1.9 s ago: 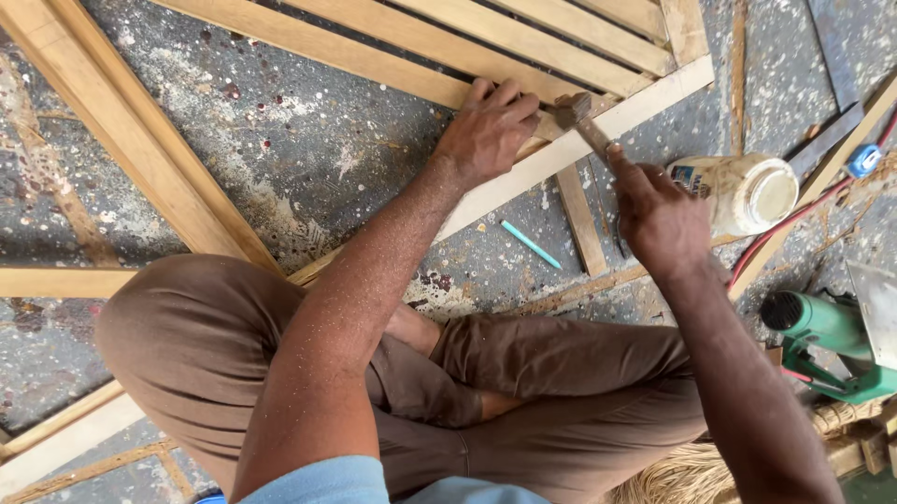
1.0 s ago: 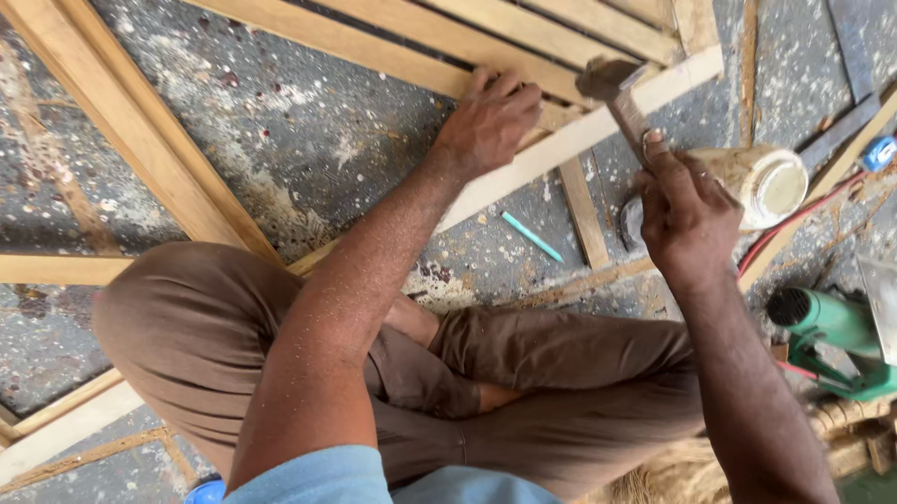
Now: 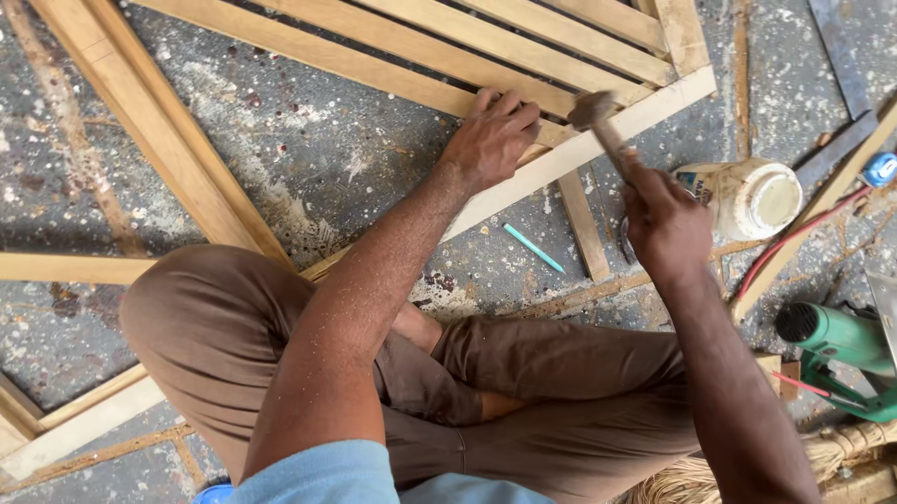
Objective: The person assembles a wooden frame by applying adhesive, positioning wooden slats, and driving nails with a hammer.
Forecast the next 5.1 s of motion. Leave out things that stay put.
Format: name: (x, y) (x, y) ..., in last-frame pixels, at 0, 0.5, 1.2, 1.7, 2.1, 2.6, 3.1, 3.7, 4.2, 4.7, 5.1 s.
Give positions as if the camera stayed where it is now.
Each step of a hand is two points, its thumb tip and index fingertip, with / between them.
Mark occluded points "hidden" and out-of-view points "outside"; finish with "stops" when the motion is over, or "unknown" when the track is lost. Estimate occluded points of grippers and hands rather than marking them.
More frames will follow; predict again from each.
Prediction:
wooden-handled hammer: (615, 147) (634, 133) (605, 152) (630, 152) (625, 152) (590, 153) (585, 158) (536, 274) (527, 269) (497, 278) (500, 289)
slatted wooden frame: (357, 98) (357, 98) (357, 98) (357, 98) (357, 98) (357, 98) (357, 98) (357, 98) (357, 98) (357, 98) (266, 76)
short flat wooden strip: (584, 227) (584, 227) (584, 227) (584, 227) (584, 227) (584, 227) (584, 227) (584, 227) (584, 227) (584, 227) (572, 181)
left hand: (512, 138)/(527, 130) (516, 141)/(526, 129) (511, 131)/(523, 123) (514, 130)/(525, 121) (518, 138)/(524, 126) (523, 126)/(529, 120) (530, 141)/(533, 120) (488, 129)/(524, 110) (475, 106)/(480, 94) (449, 192)/(434, 132) (463, 182)/(448, 127)
right hand: (629, 181)/(626, 167) (640, 176)/(643, 162) (606, 186)/(615, 163) (612, 188)/(615, 185) (605, 187)/(610, 172) (593, 189)/(605, 166) (584, 193)/(597, 162) (529, 275)/(543, 253) (515, 265)/(530, 243) (490, 276)/(536, 229) (556, 177)/(571, 160)

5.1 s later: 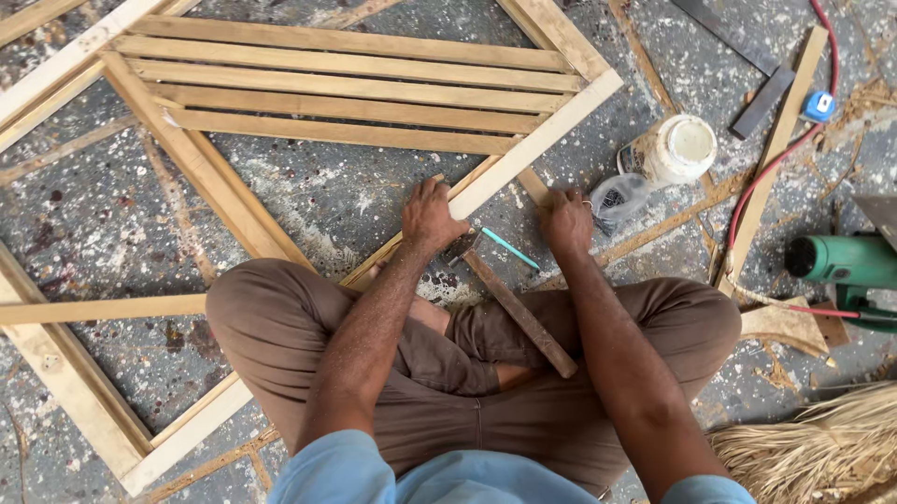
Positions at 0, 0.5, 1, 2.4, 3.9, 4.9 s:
wooden-handled hammer: (507, 297) (507, 297) (507, 297) (565, 173) (547, 179) (498, 316)
slatted wooden frame: (287, 147) (288, 156) (296, 160) (339, 160) stops
short flat wooden strip: (538, 193) (534, 199) (538, 204) (547, 218) stops
left hand: (462, 225)/(441, 186) (462, 224)/(441, 189) (478, 226)/(451, 185) (496, 235)/(484, 189) (494, 237)/(483, 189) (499, 182)/(499, 168)
right hand: (538, 203)/(546, 187) (535, 212)/(548, 189) (532, 226)/(540, 218) (557, 188)/(580, 154) (547, 201)/(560, 161) (475, 309)/(489, 277)

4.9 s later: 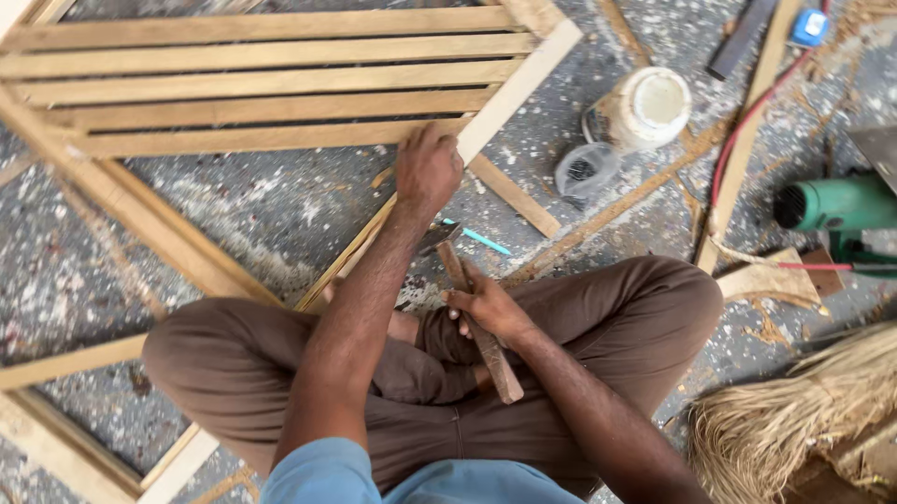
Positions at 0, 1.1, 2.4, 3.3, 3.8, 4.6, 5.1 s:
wooden-handled hammer: (469, 301) (443, 289) (455, 293) (467, 301) (471, 308) (471, 307) (533, 242)
left hand: (455, 152)/(453, 136) (582, 159)/(574, 162) (603, 156)/(595, 152) (431, 125)/(432, 122) (469, 126)/(465, 123) (467, 130)/(467, 129) (470, 132)/(470, 129)
right hand: (445, 297)/(459, 258) (426, 290)/(425, 287) (442, 297)/(444, 287) (442, 301)/(461, 261) (446, 306)/(470, 269) (450, 306)/(478, 267) (521, 256)/(549, 207)

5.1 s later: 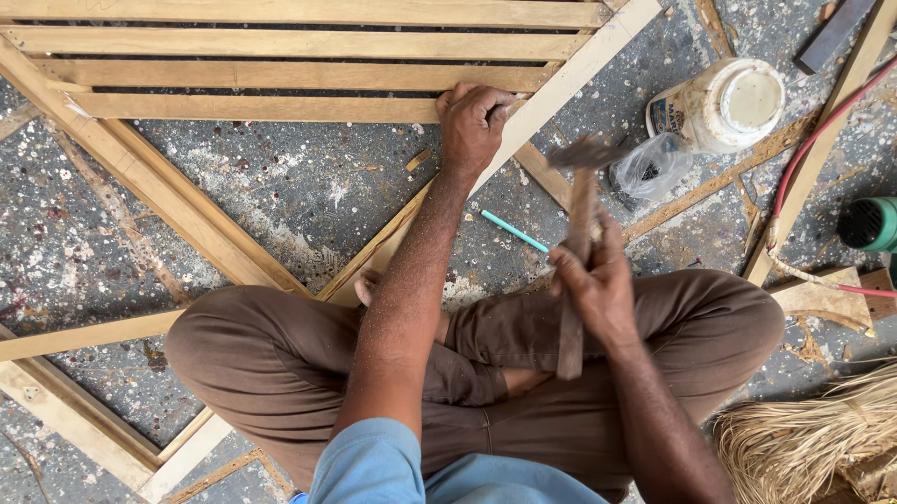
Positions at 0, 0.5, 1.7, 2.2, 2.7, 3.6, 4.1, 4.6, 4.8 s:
wooden-handled hammer: (579, 241) (565, 138) (601, 169) hidden hidden (609, 151) stops
slatted wooden frame: (273, 133) (273, 133) (273, 133) (273, 133) (273, 133) (273, 133) (244, 122) (223, 125) (217, 122)
small orange-brown wood block: hidden hidden hidden (346, 497) (346, 497) (477, 185) (540, 157) (544, 135) (540, 129)
left hand: (510, 106)/(511, 103) (513, 107)/(506, 77) (445, 135)/(433, 108) (169, 418)/(142, 418) (316, 474)/(306, 479) (486, 168)/(471, 147) (448, 195)/(413, 140) (450, 195)/(402, 137) (448, 196)/(399, 141)
right hand: (560, 251)/(594, 200) (562, 166)/(584, 127) (587, 142)/(610, 122) (590, 129)/(597, 114) (524, 144)/(534, 132) (505, 178)/(506, 144) (533, 168)/(561, 149) (552, 130)/(555, 106) (534, 119)/(536, 92)

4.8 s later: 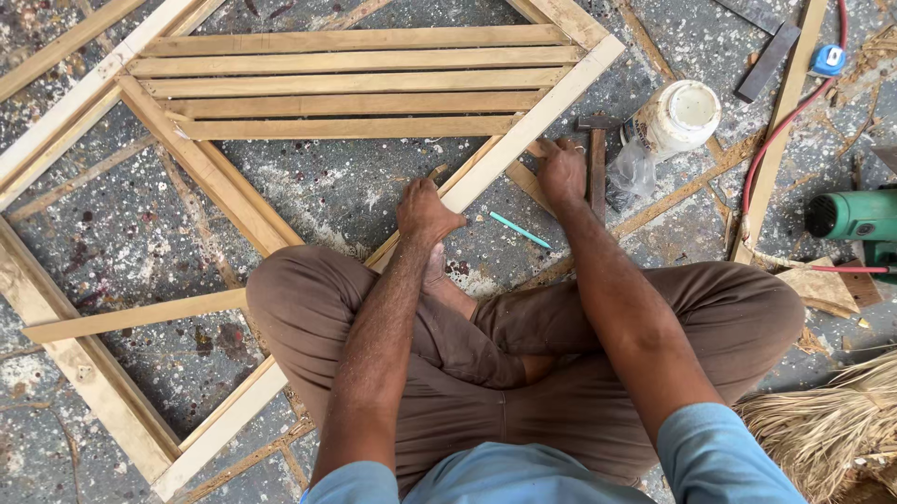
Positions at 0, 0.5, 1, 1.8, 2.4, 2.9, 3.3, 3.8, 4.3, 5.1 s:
wooden-handled hammer: (597, 168) (597, 168) (597, 168) (601, 176) (569, 127) (554, 141) (556, 138) (549, 156) (555, 143) (560, 136)
left hand: (464, 222)/(422, 178) (462, 223)/(421, 180) (461, 227)/(425, 185) (509, 204)/(491, 158) (498, 187)/(499, 162) stops
right hand: (534, 155)/(535, 134) (536, 160)/(541, 139) (537, 161)/(544, 137) (590, 188)/(611, 163) (580, 168)/(601, 128) (568, 174)/(583, 136) (565, 172)/(584, 135) (555, 181)/(578, 142) (562, 177)/(580, 141) (563, 166)/(587, 133)

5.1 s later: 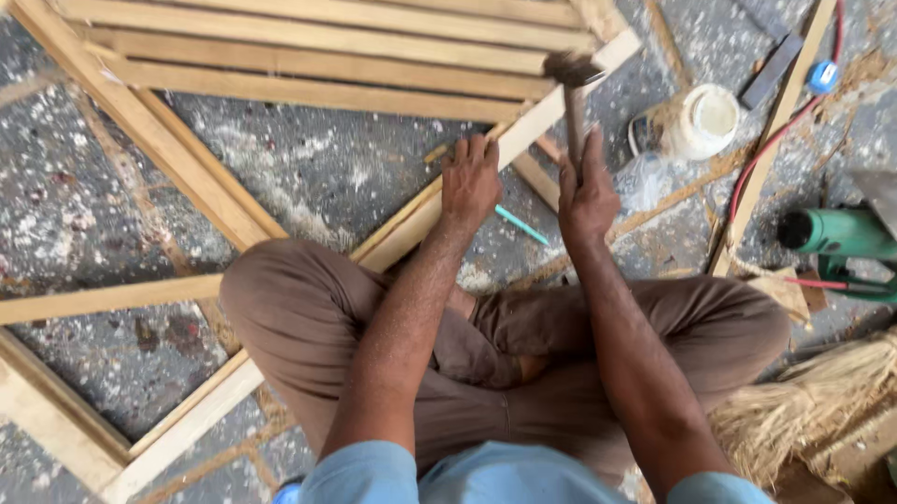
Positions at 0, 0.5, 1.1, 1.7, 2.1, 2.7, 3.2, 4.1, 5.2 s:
wooden-handled hammer: (575, 126) (564, 135) (544, 140) (586, 123) (584, 124) (546, 137) (567, 130) (568, 207) (550, 219)
left hand: (486, 169)/(489, 141) (488, 175)/(490, 142) (490, 165)/(493, 139) (487, 167)/(491, 140) (487, 166)/(493, 139) (494, 164)/(493, 140) (491, 171)/(493, 141) (488, 171)/(492, 141) (219, 431)/(191, 428)
right hand: (563, 155)/(595, 123) (554, 148)/(588, 114) (543, 170)/(568, 131) (566, 153)/(591, 121) (562, 157)/(594, 124) (538, 166)/(567, 126) (550, 158)/(583, 122) (552, 230)/(572, 190) (529, 204)/(537, 148)

